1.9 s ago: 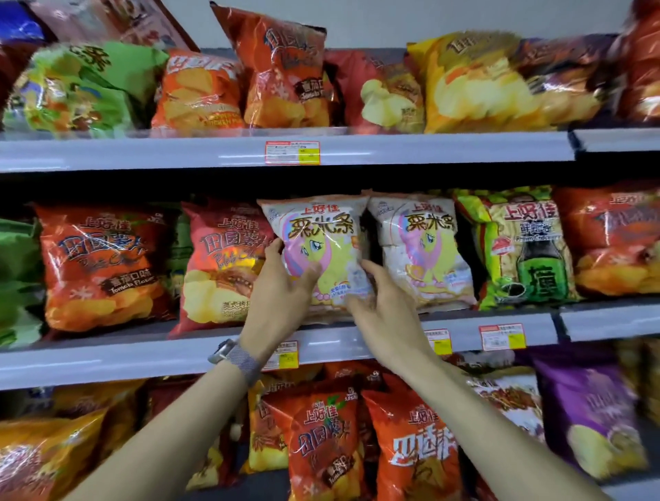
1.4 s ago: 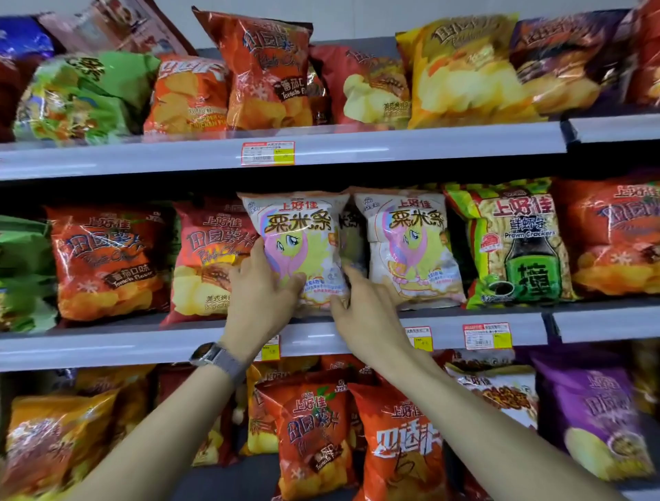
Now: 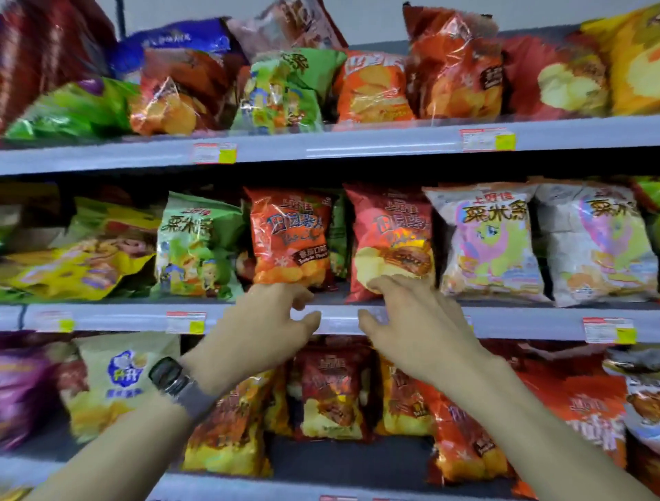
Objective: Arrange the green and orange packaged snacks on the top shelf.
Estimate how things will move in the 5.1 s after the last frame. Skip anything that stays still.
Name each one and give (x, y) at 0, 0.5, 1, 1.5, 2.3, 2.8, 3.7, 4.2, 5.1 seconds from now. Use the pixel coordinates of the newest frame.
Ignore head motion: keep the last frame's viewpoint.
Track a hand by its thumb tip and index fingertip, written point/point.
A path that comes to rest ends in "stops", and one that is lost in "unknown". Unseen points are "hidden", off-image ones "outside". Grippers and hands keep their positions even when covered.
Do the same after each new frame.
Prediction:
light green corn stick bag: (198, 248) (209, 246) (211, 246) (143, 232) (205, 251) (297, 234) (290, 245) (290, 245) hidden
red-orange tomato chip bag: (292, 238) (286, 240) (288, 243) (266, 238) (226, 241) (203, 243) stops
left hand: (317, 308)/(311, 296) (176, 263)/(147, 245) (192, 254)/(186, 249) (112, 231)/(104, 227) (165, 253)/(157, 237) (287, 232)/(263, 214) (256, 293)/(253, 263) (79, 305)/(91, 290) outside
right hand: (360, 306)/(371, 284) (269, 260)/(317, 224) (252, 257)/(288, 250) (235, 257)/(289, 226) (239, 238)/(258, 238) (308, 256)/(330, 230) (275, 282)/(287, 255) (94, 291)/(118, 277) (95, 261)/(105, 253)

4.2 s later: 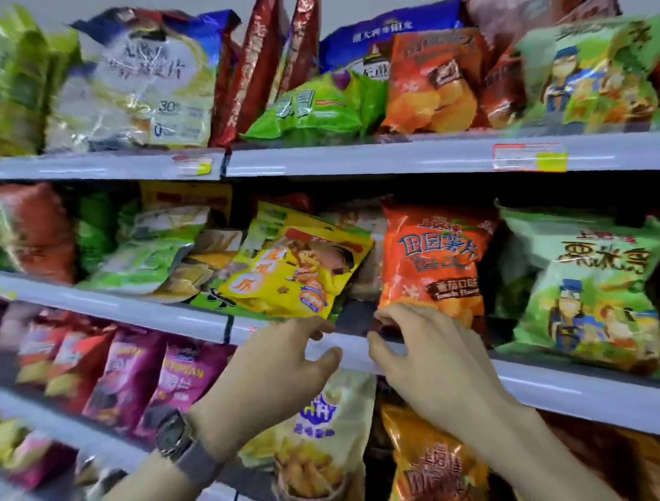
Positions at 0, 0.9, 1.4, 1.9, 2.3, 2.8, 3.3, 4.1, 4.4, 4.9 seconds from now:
green and white chicken feet packs: (150, 250) (139, 249) (161, 246) (173, 250) (169, 252) (111, 264) outside (51, 277) (149, 262) (278, 253)
yellow chicken feet packs: (299, 269) (294, 270) (293, 269) (274, 268) (244, 250) (234, 240) (198, 238) (162, 253) stops
left hand: (342, 342)/(335, 319) (170, 284)/(148, 292) (174, 278)/(169, 286) (153, 268)/(133, 262) (135, 256)/(130, 267) (60, 269)/(75, 264) outside outside/(2, 289) (107, 265)/(124, 267) (236, 288)/(231, 271)
right hand: (368, 329)/(375, 309) (308, 277)/(315, 268) (289, 271)/(300, 260) (264, 269)/(281, 257) (218, 259)/(257, 235) (205, 251)/(235, 236) (156, 240)/(212, 241) (119, 244)/(141, 243) (166, 278)/(190, 257) (305, 288)/(342, 252)

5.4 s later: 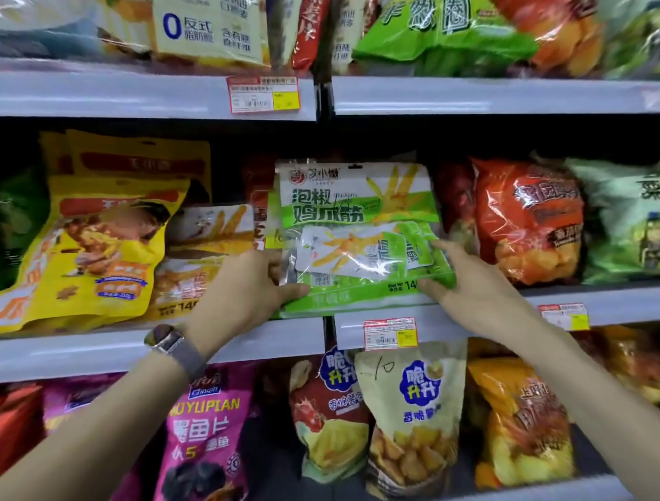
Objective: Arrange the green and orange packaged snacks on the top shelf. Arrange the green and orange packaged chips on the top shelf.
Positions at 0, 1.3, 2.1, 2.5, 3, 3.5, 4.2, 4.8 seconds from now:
left hand: (307, 287)/(279, 280) outside outside outside outside outside outside outside
right hand: (419, 282)/(431, 241) outside outside outside outside outside outside outside

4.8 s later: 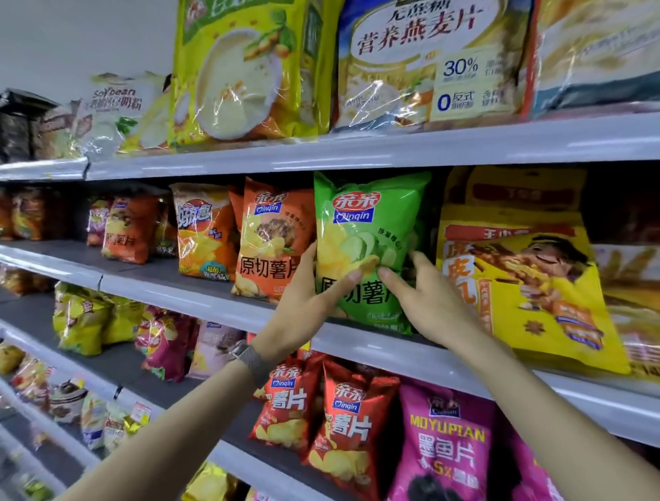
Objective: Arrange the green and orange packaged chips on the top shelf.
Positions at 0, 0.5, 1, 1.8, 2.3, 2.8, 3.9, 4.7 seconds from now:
orange and white Orion chip bag: (204, 231) (204, 231) (204, 231) (204, 231) (204, 231) (205, 231) (126, 227) (117, 220)
orange Qinqin chip bag: (130, 228) (130, 228) (130, 228) (130, 228) (130, 228) (128, 227) (60, 227) (103, 233)
left hand: (359, 274)/(330, 239) (344, 285)/(318, 252) (262, 321)/(260, 309) (106, 279)/(108, 275) (116, 261)/(110, 249) (125, 235)/(90, 217) (55, 222)/(54, 221) (91, 233)/(98, 220)
right hand: (379, 267)/(393, 251) (391, 305)/(406, 274) (263, 320)/(278, 305) (169, 267)/(201, 236) (177, 261)/(209, 225) (190, 259)/(228, 244) (118, 238)/(145, 237) (121, 243)/(138, 245)

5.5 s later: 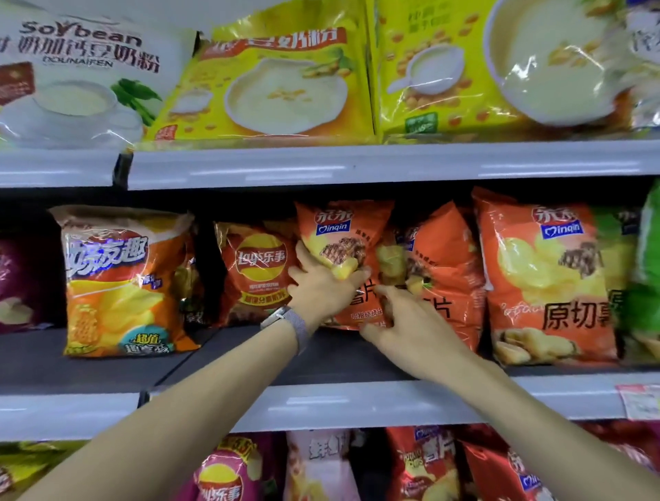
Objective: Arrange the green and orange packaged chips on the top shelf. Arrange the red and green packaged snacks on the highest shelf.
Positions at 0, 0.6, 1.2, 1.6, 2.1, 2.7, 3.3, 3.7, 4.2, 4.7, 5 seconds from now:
orange Qinqin chip bag: (342, 263) (355, 276) (352, 275) (358, 284) hidden hidden hidden hidden hidden hidden hidden
left hand: (370, 267)/(296, 245) (361, 290)/(324, 262) (350, 327)/(340, 302) (456, 393)/(466, 374) outside outside outside outside unknown
right hand: (361, 323)/(372, 282) (372, 333)/(387, 297) (377, 335)/(391, 288) (475, 388)/(467, 354) outside unknown

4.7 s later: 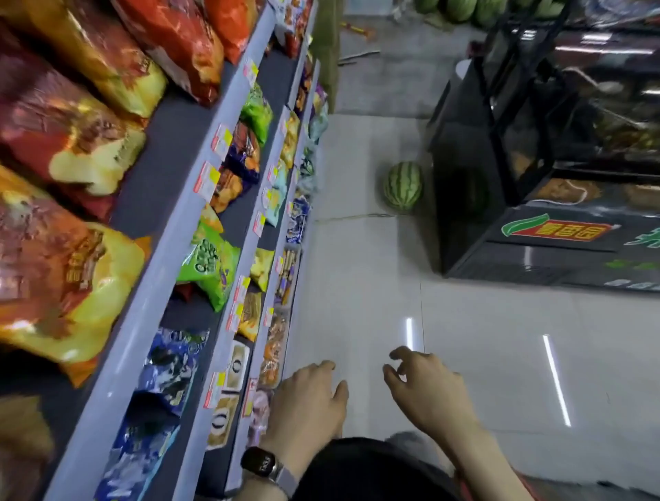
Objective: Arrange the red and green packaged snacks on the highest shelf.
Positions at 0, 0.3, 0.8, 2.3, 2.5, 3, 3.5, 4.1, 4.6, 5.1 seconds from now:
left hand: (345, 376)/(336, 355) (355, 298)/(349, 287) (396, 204)/(387, 203) (347, 66)/(335, 79) (335, 45)/(333, 58) outside outside unknown
right hand: (388, 362)/(390, 352) (400, 307)/(401, 302) (428, 214)/(428, 216) (362, 52)/(361, 59) (348, 31)/(343, 37) outside outside unknown

